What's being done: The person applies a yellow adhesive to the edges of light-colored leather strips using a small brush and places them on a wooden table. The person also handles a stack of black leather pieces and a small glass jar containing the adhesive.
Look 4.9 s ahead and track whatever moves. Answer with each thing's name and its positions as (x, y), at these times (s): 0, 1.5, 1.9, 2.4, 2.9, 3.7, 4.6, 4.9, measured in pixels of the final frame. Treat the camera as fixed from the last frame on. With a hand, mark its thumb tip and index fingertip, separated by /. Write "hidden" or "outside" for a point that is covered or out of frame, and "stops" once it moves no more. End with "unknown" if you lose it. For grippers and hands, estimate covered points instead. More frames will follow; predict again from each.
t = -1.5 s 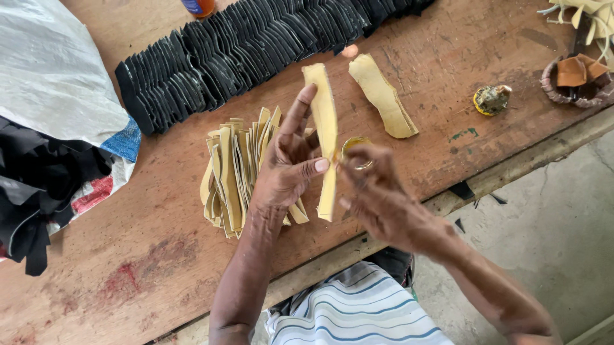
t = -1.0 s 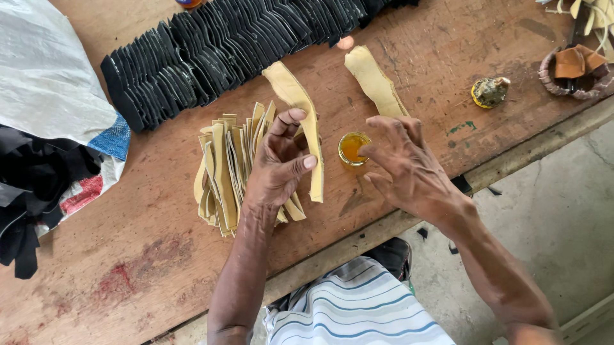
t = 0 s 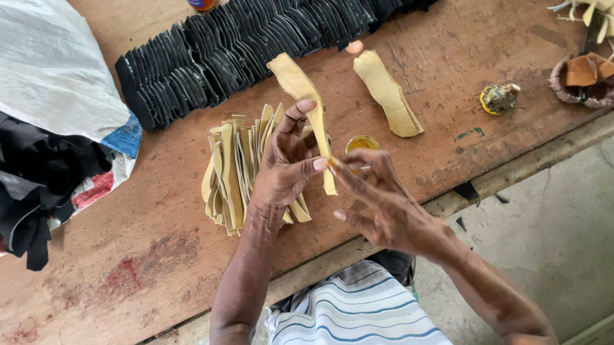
tan leather strip: (317, 120) (363, 207) (375, 114) (385, 101) (382, 99) (386, 97) stops
tan leather strip: hidden (292, 181) (292, 181) (292, 181) (292, 181) (292, 181) (292, 181) (292, 163)
left hand: (324, 164)/(312, 105) (329, 237)/(365, 194) (340, 146)/(351, 121) (363, 86)/(364, 74) (354, 84)/(350, 75) (385, 117)/(361, 83) (318, 129)/(313, 131) (288, 161)/(292, 150)
right hand: (338, 217)/(336, 169) (394, 182)/(387, 162) (413, 162)/(459, 97) (402, 143)/(446, 101) (392, 138)/(432, 98) (390, 148)/(406, 107) (399, 163)/(405, 121) (375, 197)/(369, 160)

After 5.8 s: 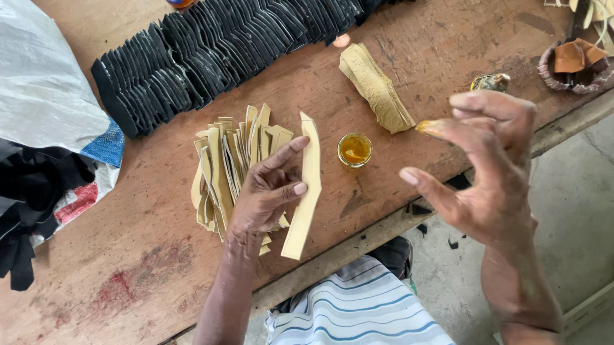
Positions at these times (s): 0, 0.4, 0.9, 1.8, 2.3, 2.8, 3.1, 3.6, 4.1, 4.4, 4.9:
tan leather strip: (310, 187) (326, 201) (332, 193) (330, 178) (336, 188) (337, 178) (328, 161) (320, 157) (324, 154) (322, 150) (311, 134)
left hand: (305, 189)/(303, 142) (319, 206)/(326, 151) (322, 195)/(328, 137) (324, 180)/(324, 123) (327, 191)/(333, 133) (327, 179)/(331, 125) (324, 165)/(320, 114) (315, 159)/(307, 118) (318, 184)/(315, 137) (318, 181)/(314, 132) (314, 165)/(305, 114)
right hand: (396, 173)/(416, 136) (361, 202)/(357, 140) (352, 208)/(347, 147) (349, 197)/(342, 172) (351, 166)/(349, 140) (344, 170)/(349, 131) (340, 196)/(336, 168) (348, 183)/(338, 165) (365, 181)/(364, 156) (358, 182)/(372, 147) (339, 230)/(336, 191)

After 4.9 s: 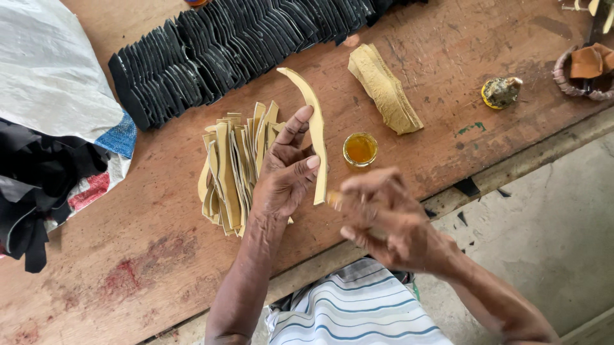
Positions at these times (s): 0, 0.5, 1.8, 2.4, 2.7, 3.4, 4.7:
tan leather strip: (317, 131) (317, 121) (358, 158) (377, 86) (379, 91) (384, 95) (376, 89)
left hand: (319, 163)/(312, 112) (317, 152)/(305, 101) (335, 176)/(349, 151) (354, 75)/(349, 62) (354, 83)/(345, 69) (377, 108)/(357, 80) (289, 173)/(286, 131)
right hand: (342, 229)/(339, 189) (338, 216)/(328, 187) (392, 187)/(421, 123) (396, 139)/(433, 102) (392, 142)/(426, 104) (388, 139)/(412, 112) (374, 190)/(370, 151)

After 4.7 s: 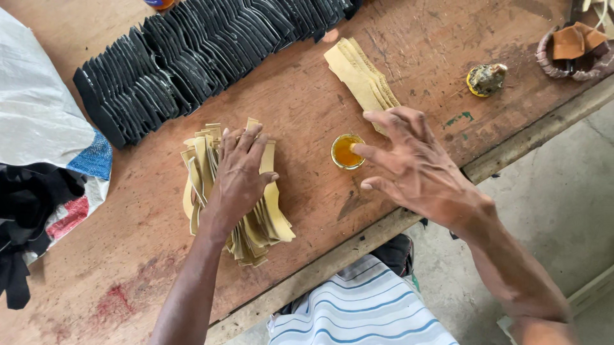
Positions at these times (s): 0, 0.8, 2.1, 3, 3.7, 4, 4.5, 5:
tan leather strip: (272, 196) (259, 184) (316, 208) (314, 188) (326, 201) (315, 180) (315, 170) (299, 150)
left hand: (277, 178)/(270, 135) (257, 160)/(258, 144) (312, 190)/(306, 125) (311, 177)/(300, 111) (321, 188)/(319, 129) (311, 177)/(303, 120) (313, 180)/(301, 111) (296, 171)/(288, 131)
right hand: (364, 190)/(358, 151) (372, 192)/(361, 159) (337, 216)/(327, 159) (338, 220)/(329, 190) (339, 169)/(341, 127) (335, 217)/(326, 176) (340, 197)/(325, 189) (368, 183)/(363, 154)

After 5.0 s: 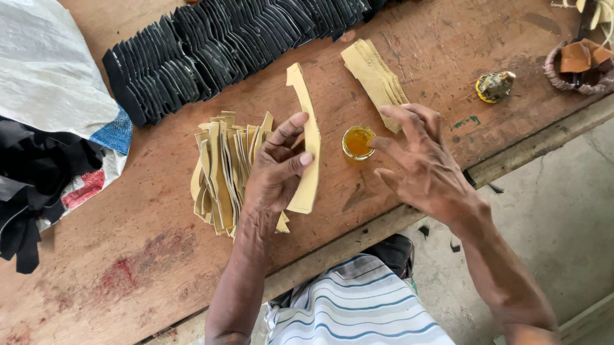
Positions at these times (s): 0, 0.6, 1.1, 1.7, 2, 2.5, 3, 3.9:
tan leather strip: (312, 139) (320, 133) (323, 125) (315, 119) (322, 126) (316, 120) (357, 185) (372, 94)
left hand: (308, 160)/(302, 122) (321, 176)/(312, 114) (322, 168)/(312, 105) (319, 161)/(304, 99) (323, 169)/(312, 104) (320, 164)/(309, 103) (330, 195)/(349, 177) (341, 80)/(336, 43)
right hand: (375, 177)/(373, 148) (358, 190)/(366, 142) (341, 214)/(342, 164) (337, 223)/(328, 193) (338, 190)/(327, 157) (341, 231)/(326, 211) (401, 159)/(430, 103) (385, 136)/(426, 92)

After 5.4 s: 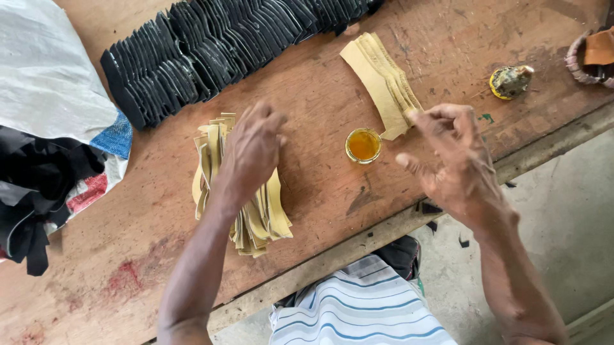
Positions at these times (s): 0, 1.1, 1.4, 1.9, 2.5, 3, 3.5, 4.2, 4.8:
tan leather strip: (275, 196) (302, 182) (316, 192) (331, 211) (326, 194) (326, 186) (337, 198) (336, 184) (328, 162)
left hand: (284, 139)/(283, 123) (299, 163)/(292, 139) (310, 176)/(307, 132) (326, 196)/(333, 142) (325, 176)/(326, 124) (324, 172)/(324, 121) (332, 186)/(336, 132) (332, 176)/(331, 116) (321, 156)/(318, 133)
right hand: (401, 162)/(407, 117) (391, 182)/(383, 157) (398, 189)/(412, 142) (353, 207)/(362, 136) (347, 214)/(343, 163) (348, 213)/(336, 187) (356, 174)/(347, 145) (362, 179)/(352, 160) (373, 198)/(370, 169)

